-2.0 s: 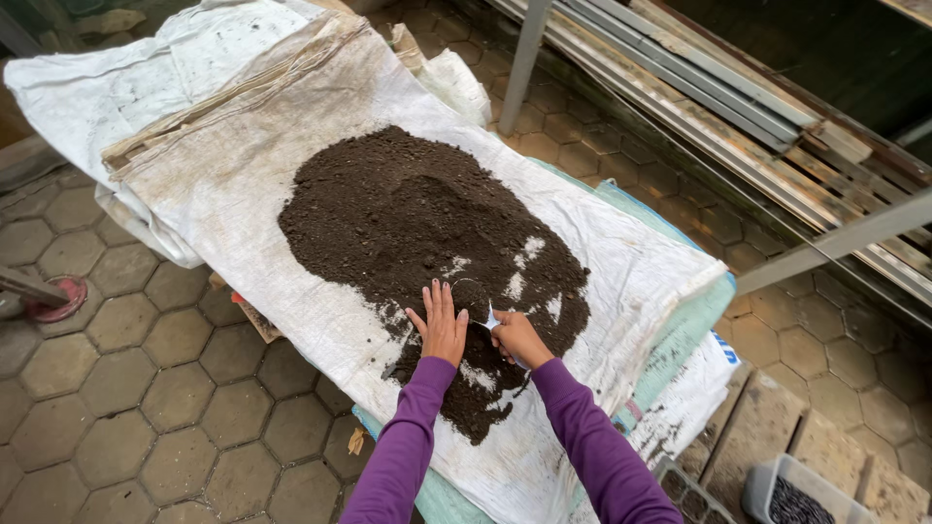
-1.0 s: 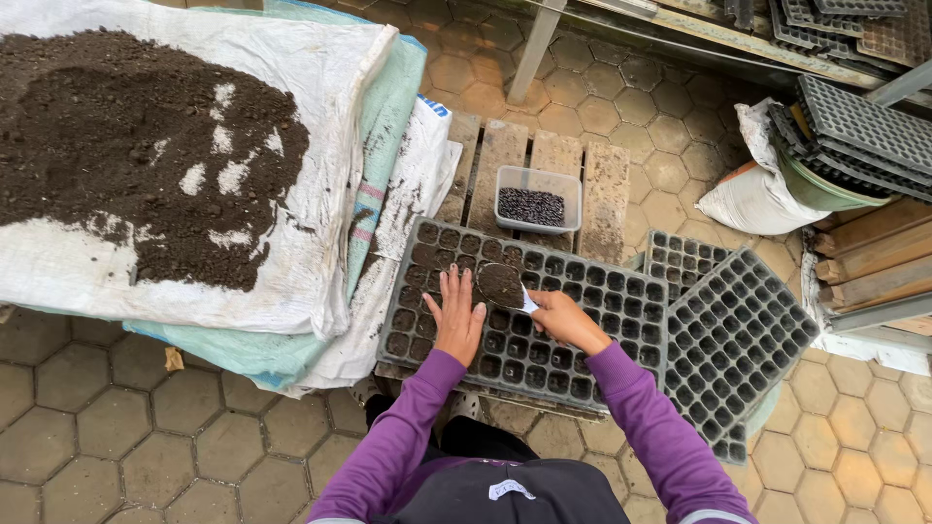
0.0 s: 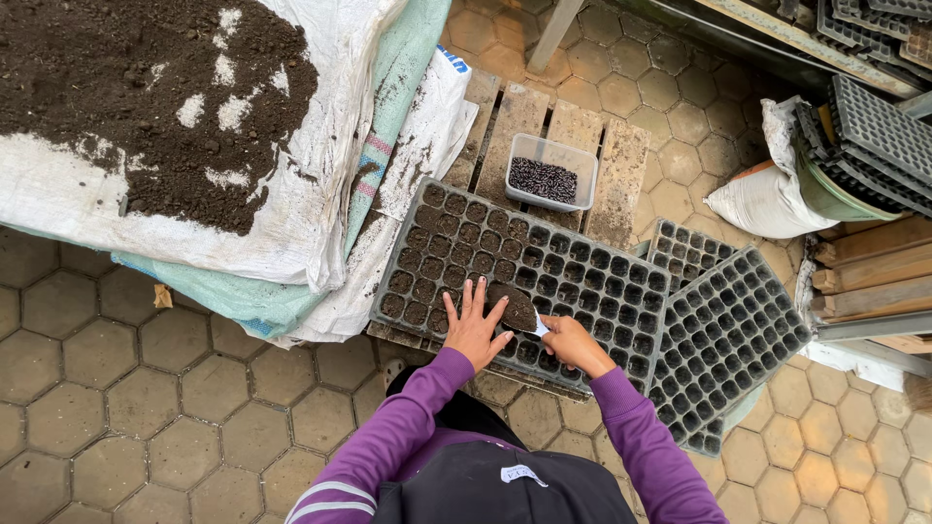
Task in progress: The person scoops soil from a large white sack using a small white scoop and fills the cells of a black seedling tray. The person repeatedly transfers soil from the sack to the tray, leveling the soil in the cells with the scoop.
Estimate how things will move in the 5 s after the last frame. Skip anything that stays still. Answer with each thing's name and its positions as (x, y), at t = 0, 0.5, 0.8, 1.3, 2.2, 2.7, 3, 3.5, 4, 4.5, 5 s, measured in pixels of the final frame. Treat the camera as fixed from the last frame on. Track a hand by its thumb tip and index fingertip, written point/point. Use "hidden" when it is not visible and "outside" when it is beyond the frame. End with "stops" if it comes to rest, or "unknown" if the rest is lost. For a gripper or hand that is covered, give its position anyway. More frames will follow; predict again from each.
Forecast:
left hand: (511, 333)/(504, 296) (511, 331)/(507, 295) (516, 333)/(511, 297) (504, 322)/(490, 289) (502, 351)/(509, 312) (495, 345)/(506, 311) (492, 339)/(510, 310) (482, 330)/(515, 309) (474, 332)/(511, 313) (466, 328)/(491, 300) (486, 335)/(515, 311)

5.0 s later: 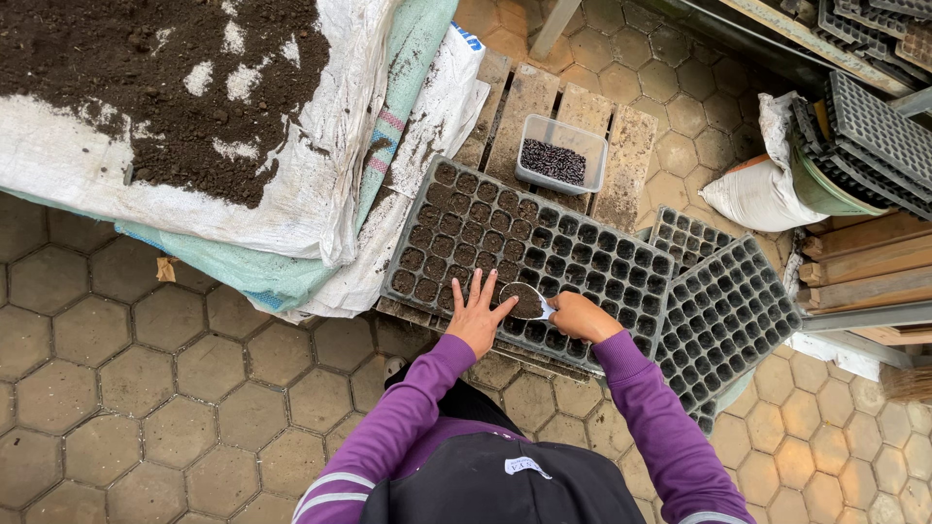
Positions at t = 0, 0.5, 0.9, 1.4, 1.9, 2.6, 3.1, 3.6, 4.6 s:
small white plastic scoop: (536, 306) (535, 304) (540, 303) (533, 318) (522, 310) (519, 307) (520, 307) (522, 305) (518, 312)
left hand: (486, 319)/(515, 296) (476, 316)/(514, 295) (465, 314)/(491, 286) (465, 331)/(487, 309) (468, 331)/(480, 302) (470, 337)/(478, 314) (476, 341)/(485, 313) (474, 333)/(475, 303) (485, 349)/(481, 309)
right hand: (558, 319)/(544, 307) (553, 316)/(545, 306) (562, 319)/(551, 304) (553, 334)/(545, 319) (545, 323)/(534, 306) (547, 319)/(531, 297) (548, 319)/(531, 294) (551, 322)/(535, 297) (546, 335)/(533, 306)

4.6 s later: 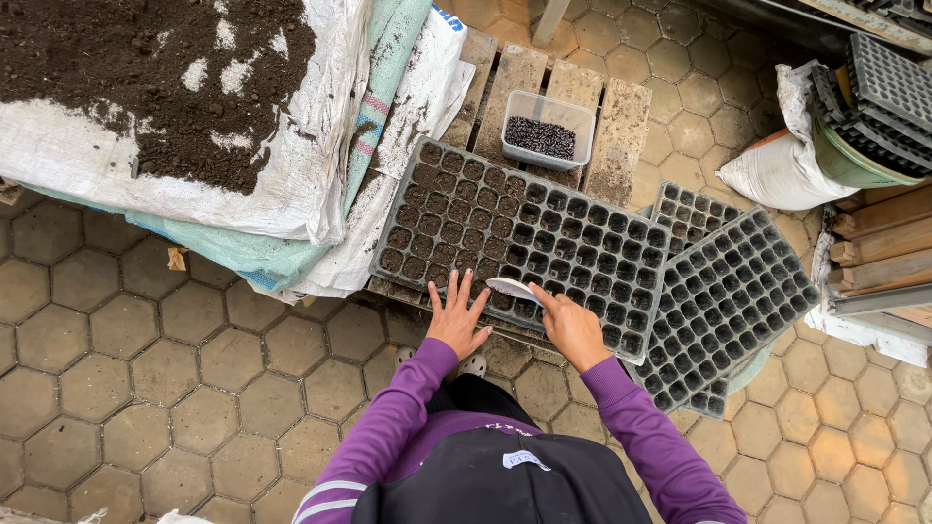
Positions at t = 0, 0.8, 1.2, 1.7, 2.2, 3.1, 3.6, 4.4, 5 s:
small white plastic scoop: (518, 290) (464, 218) (343, 129) (192, 33) (141, 71) (166, 86) (317, 137) (496, 292) (491, 293)
left hand: (489, 328)/(484, 289) (458, 240)/(431, 196) (316, 155)/(264, 118) (160, 121)/(105, 102) (115, 93)/(66, 80) (149, 88)/(110, 62) (308, 142)/(271, 104) (442, 307)/(434, 272) (457, 305)/(461, 275)
right hand: (548, 312)/(534, 283) (480, 251)/(468, 227) (377, 158)/(359, 130) (228, 61)/(219, 26) (166, 95)/(176, 76) (189, 104)/(178, 97) (339, 158)/(327, 139) (521, 315)/(503, 289) (514, 310)/(494, 285)

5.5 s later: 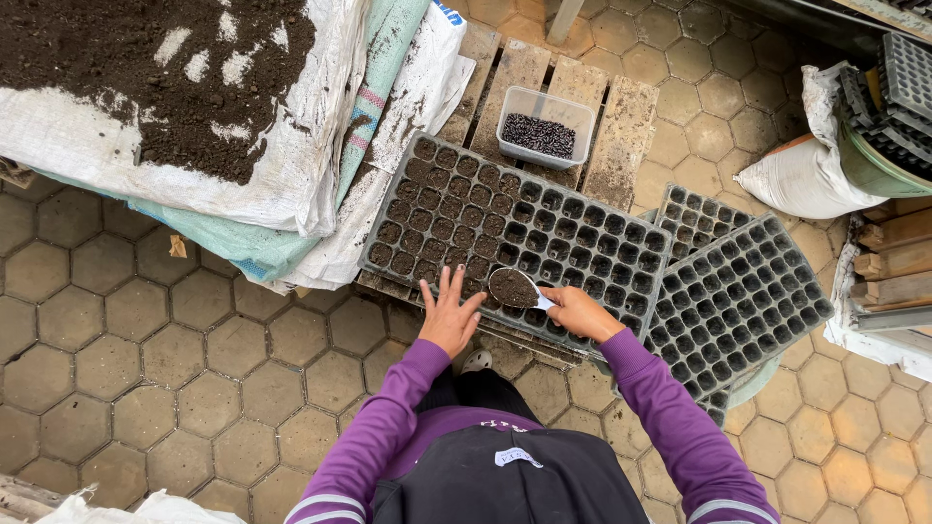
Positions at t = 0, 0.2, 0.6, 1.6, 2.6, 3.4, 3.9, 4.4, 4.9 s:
small white plastic scoop: (527, 294) (529, 292) (534, 289) (533, 286) (542, 263) (569, 181) (569, 180) (568, 176) (566, 173)
left hand: (476, 313)/(482, 294) (476, 316)/(480, 291) (490, 320)/(491, 291) (481, 301)/(484, 275) (502, 275)/(497, 240) (523, 197)/(526, 165) (520, 192)/(537, 161) (523, 189)/(545, 165) (512, 186)/(540, 168)
right hand: (551, 310)/(535, 287) (556, 308)/(538, 285) (560, 306)/(543, 283) (559, 301)/(541, 281) (567, 281)/(547, 262) (590, 194)/(583, 175) (596, 192)/(581, 176) (593, 186)/(577, 169) (591, 184)/(575, 167)

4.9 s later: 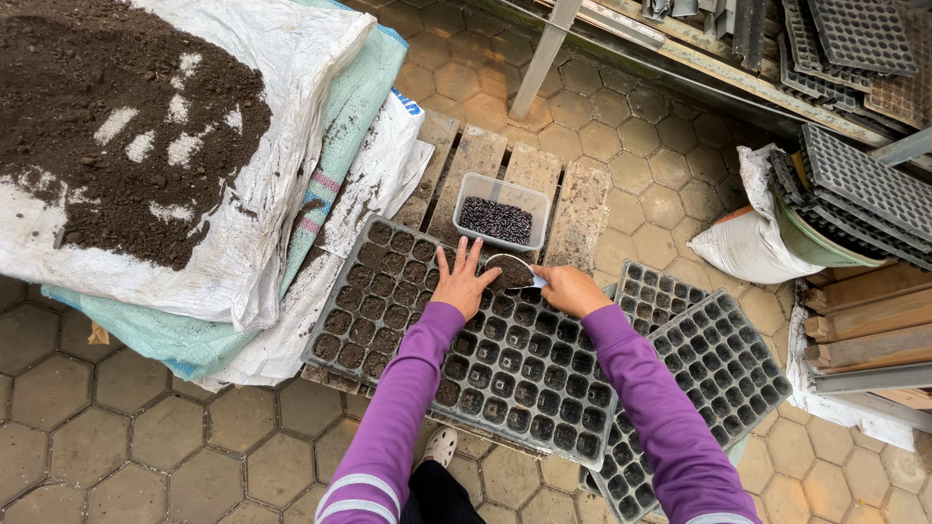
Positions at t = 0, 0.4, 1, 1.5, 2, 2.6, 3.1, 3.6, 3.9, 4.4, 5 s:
small white plastic scoop: (523, 275) (524, 276) (521, 275) (521, 273) (514, 270) (523, 272) (524, 271) (519, 274) (514, 273) (514, 275) (465, 234)
left hand: (470, 287)/(497, 269) (464, 287)/(486, 268) (466, 288)/(487, 273) (467, 293)/(478, 275) (468, 285)/(488, 258) (470, 294)/(480, 280) (487, 298)/(491, 283) (490, 300)/(504, 271) (487, 300)/(496, 275) (493, 301)/(492, 270) (452, 248)/(429, 207)
right hand: (547, 288)/(532, 269) (548, 287)/(534, 267) (547, 286)/(532, 265) (548, 285)/(533, 264) (538, 283)/(523, 260) (551, 286)/(537, 264) (555, 289)/(542, 264) (548, 295)/(538, 270) (551, 307)/(541, 273) (538, 308)/(537, 275) (481, 267)/(471, 242)

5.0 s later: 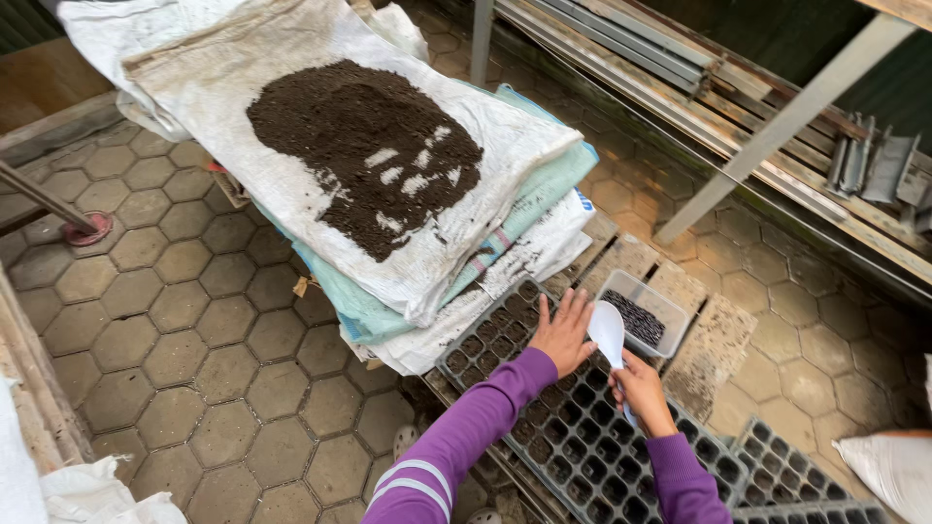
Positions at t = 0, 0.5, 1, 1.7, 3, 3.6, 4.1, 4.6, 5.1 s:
small white plastic scoop: (609, 338) (473, 211) (388, 136) (369, 163) (495, 269) (610, 436) (619, 454) (630, 447) (636, 448)
left hand: (597, 343)/(590, 301) (441, 211)/(424, 179) (353, 177)/(333, 159) (355, 168)/(338, 154) (489, 279)/(481, 241) (578, 439)/(585, 398) (586, 458)/(592, 421) (609, 435)/(625, 416) (604, 438)/(620, 420)
right hand: (614, 372)/(611, 347) (490, 238)/(488, 220) (404, 154)/(404, 134) (382, 174)/(377, 167) (505, 293)/(503, 273) (623, 469)/(616, 437) (634, 489)/(627, 458) (645, 476)/(636, 446) (657, 475)/(648, 449)

